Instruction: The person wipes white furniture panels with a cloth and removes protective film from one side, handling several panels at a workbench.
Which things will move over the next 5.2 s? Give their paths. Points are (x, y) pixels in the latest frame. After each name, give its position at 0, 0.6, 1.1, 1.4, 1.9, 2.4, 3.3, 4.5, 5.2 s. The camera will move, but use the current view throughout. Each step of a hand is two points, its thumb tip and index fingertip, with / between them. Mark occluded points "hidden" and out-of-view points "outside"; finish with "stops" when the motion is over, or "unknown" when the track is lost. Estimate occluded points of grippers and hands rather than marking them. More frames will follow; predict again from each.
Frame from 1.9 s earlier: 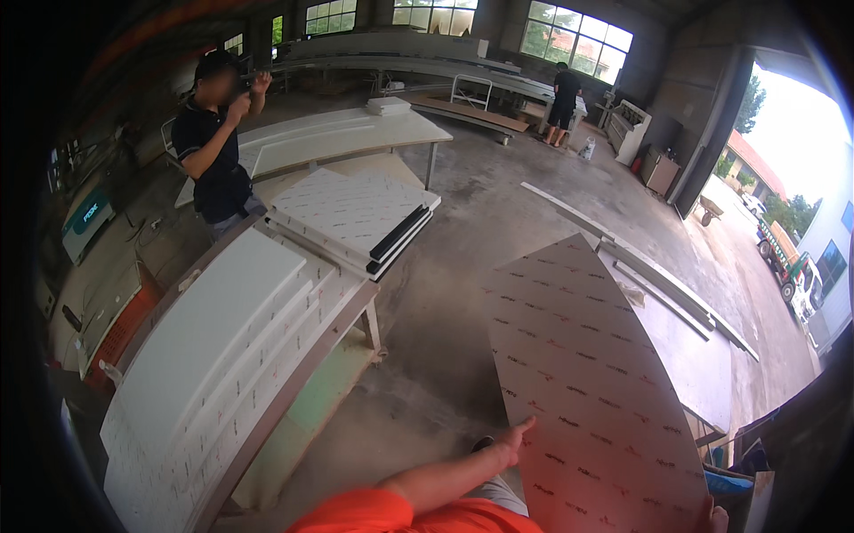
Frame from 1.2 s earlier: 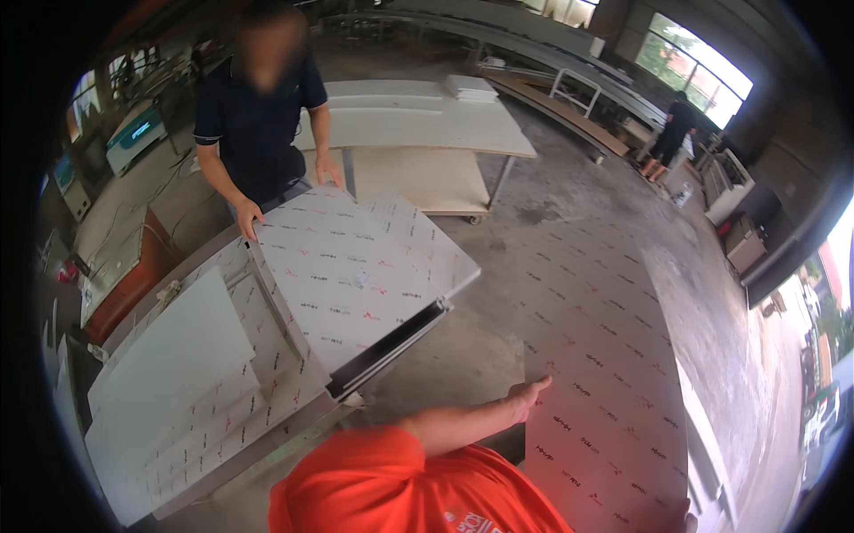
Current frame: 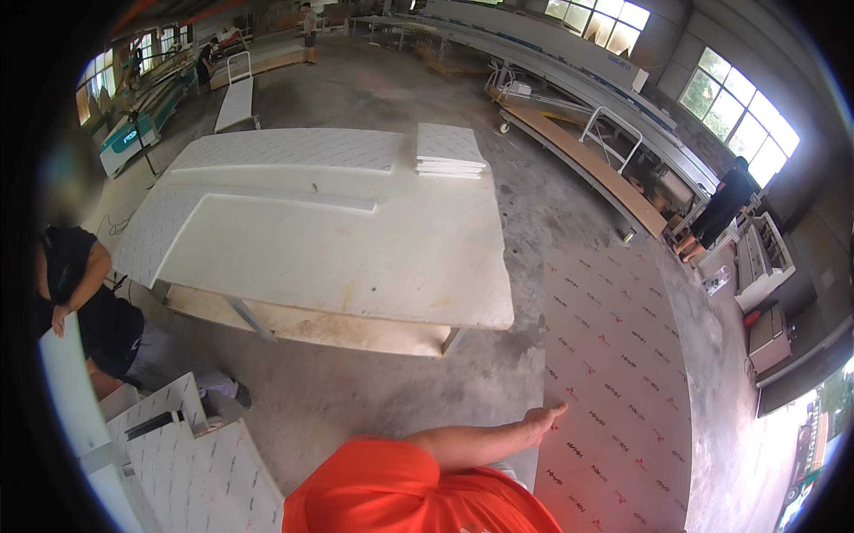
long white panel with printed film on one side: (618, 393) (622, 265) (587, 170) (557, 133) (483, 101) (410, 80) (310, 120) (274, 161) (274, 131)
left hand: (567, 404)/(561, 414) (597, 273)/(597, 287) (574, 188)/(573, 201) (550, 151)/(553, 164) (491, 121)/(494, 133) (430, 99)/(430, 106) (343, 126)/(330, 135) (315, 159)/(300, 166) (329, 86)/(333, 97)
right hand: outside (719, 332)/(718, 353) (681, 210)/(686, 226) (646, 158)/(653, 171) (565, 102)/(566, 106) (480, 67)/(485, 69) (322, 52)/(319, 41) (236, 101)/(228, 94) (211, 97)/(210, 109)

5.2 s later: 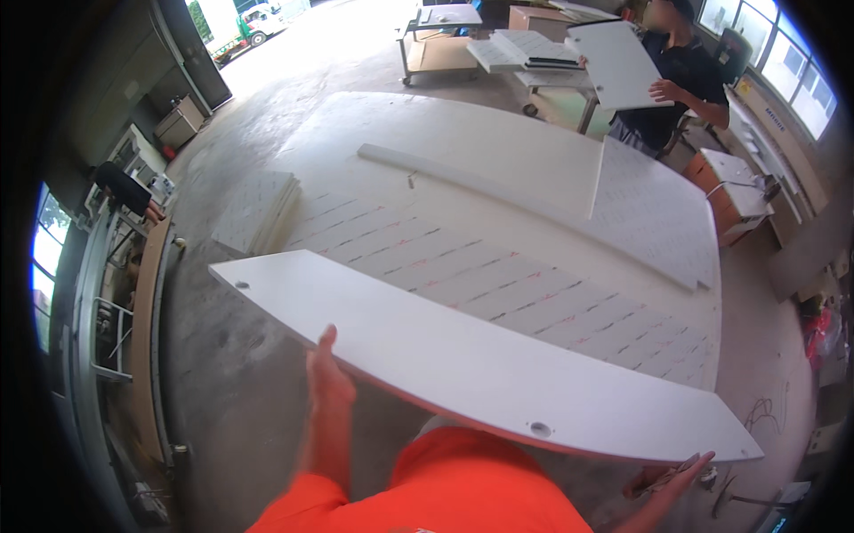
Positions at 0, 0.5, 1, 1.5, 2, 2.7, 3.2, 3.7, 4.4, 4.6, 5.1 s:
long white panel with printed film on one side: (500, 373) (499, 337) (494, 305) (507, 319) (503, 323) (465, 302) stops
beige wiping cloth: (650, 480) (645, 452) (584, 437) (557, 429) (565, 439) (553, 448) (323, 410) (179, 319) (163, 219) (177, 190) (202, 134)
left hand: (327, 328)/(332, 319) (340, 317)/(333, 310) (351, 303)/(354, 300) (337, 322)/(340, 327) (338, 322)/(340, 327) (362, 335)/(363, 334) (289, 424)/(289, 412) (186, 331)/(188, 329) (152, 236)/(153, 239) (166, 197)/(168, 195) (201, 135)/(208, 133)
right hand: (711, 457)/(699, 446) (675, 420)/(660, 418) (614, 410)/(600, 406) (586, 399)/(577, 406) (585, 409)/(580, 427) (572, 420)/(570, 429) (310, 384)/(315, 393) (179, 303)/(179, 305) (170, 211)/(168, 208) (185, 184)/(185, 179) (200, 138)/(201, 131)

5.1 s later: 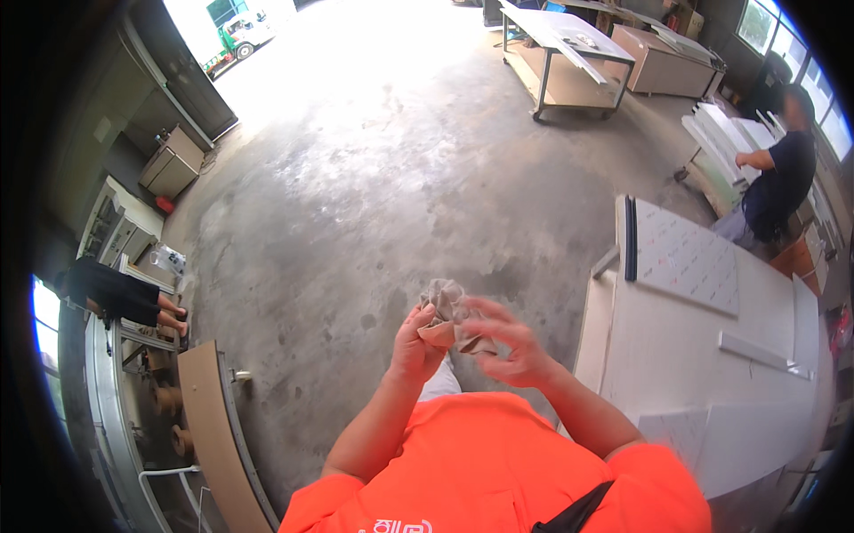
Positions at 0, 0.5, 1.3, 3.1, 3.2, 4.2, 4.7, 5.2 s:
beige wiping cloth: (447, 314) (536, 135) (607, 72) (702, 67) (700, 66) (738, 85) (721, 65) (712, 58)
left hand: (425, 308)/(443, 296) (504, 118)/(505, 114) (604, 70)/(610, 81) (698, 66)/(697, 69) (699, 66)/(698, 68) (709, 63)/(709, 65) stops
right hand: (480, 347)/(472, 323) (576, 131)/(570, 132) (616, 72)/(613, 74) (703, 66)/(703, 66) (703, 65)/(702, 64) (739, 85)/(738, 83) (724, 64)/(723, 63) (713, 55)/(713, 56)

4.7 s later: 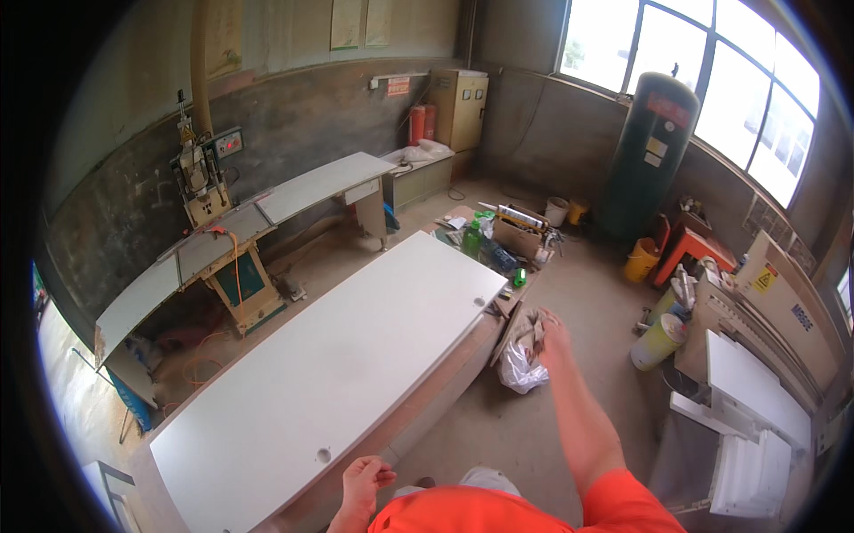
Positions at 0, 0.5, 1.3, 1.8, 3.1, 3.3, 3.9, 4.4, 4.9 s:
beige wiping cloth: (524, 336) (493, 245) (481, 247) (476, 259) (434, 249) (452, 264) (484, 300) (494, 286) (496, 291)
left hand: (373, 463)/(377, 462) (415, 414)/(421, 413) (439, 367)/(443, 365) (396, 363)/(395, 362) (374, 363)/(358, 357) (370, 368)/(355, 362) (364, 369)/(349, 361) stops
right hand: (539, 321)/(536, 309) (495, 226)/(494, 227) (470, 227)/(471, 233) (474, 256)/(472, 250) (418, 259)/(429, 235) (438, 277)/(445, 251) (476, 333)/(477, 301) (474, 315)/(490, 285) (473, 317)/(493, 289)

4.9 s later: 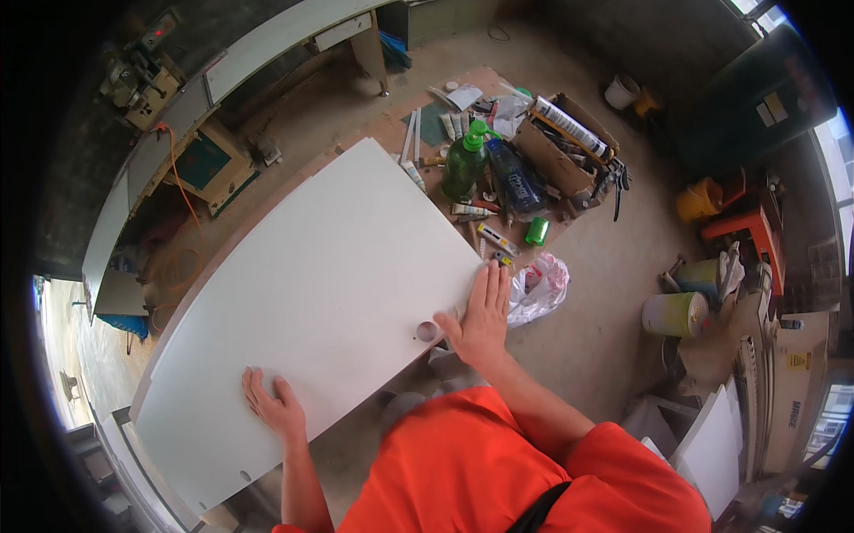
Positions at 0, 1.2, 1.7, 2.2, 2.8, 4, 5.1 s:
beige wiping cloth: (480, 290) (235, 270) (364, 163) (192, 329) (234, 275) hidden (148, 420)
left hand: (274, 381)/(257, 370) (290, 378)/(271, 372) (291, 379)/(270, 371) (223, 487)/(210, 484) (214, 481)/(203, 480) (210, 494)/(204, 490) (206, 498)/(198, 494)
right hand: (425, 335)/(476, 284) (215, 304)/(216, 257) (337, 160)/(355, 128) (181, 355)/(176, 320) (214, 293)/(219, 260) unknown

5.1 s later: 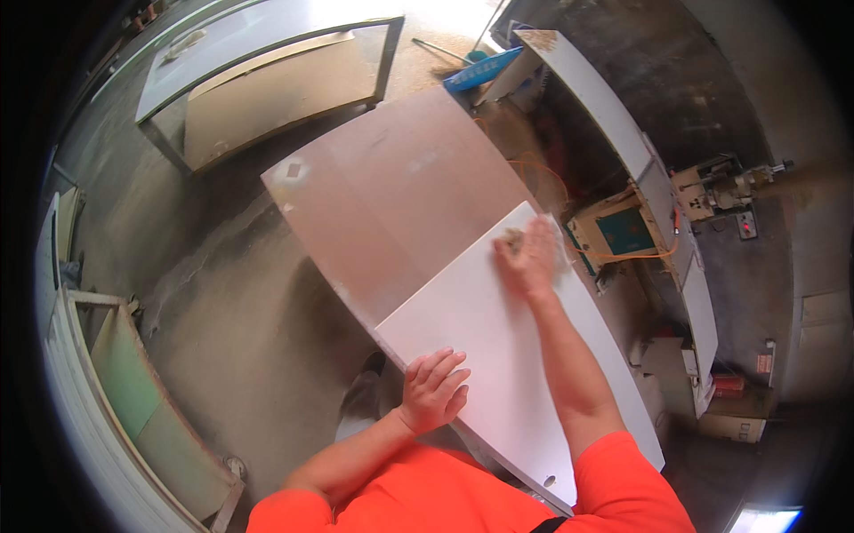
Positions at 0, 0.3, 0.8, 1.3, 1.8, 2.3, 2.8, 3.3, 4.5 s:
beige wiping cloth: (534, 247) (418, 298) (453, 355) (410, 309) (564, 476) (502, 415) (600, 521) (610, 524) (591, 519)
left hand: (459, 390)/(460, 371) (348, 390)/(325, 349) (311, 341)/(332, 317) (313, 322)/(332, 301) (386, 299)/(367, 277) (396, 278)/(377, 259) (471, 327)/(464, 295) (559, 489)/(587, 457) (542, 479)/(568, 471)
right hand: (497, 251)/(531, 226) (377, 346)/(393, 288) (409, 414)/(420, 362) (358, 366)/(372, 311) (544, 481)/(557, 471) (454, 417)/(502, 397) (601, 508)/(613, 510) (617, 511)/(624, 515) (612, 517)/(607, 519)

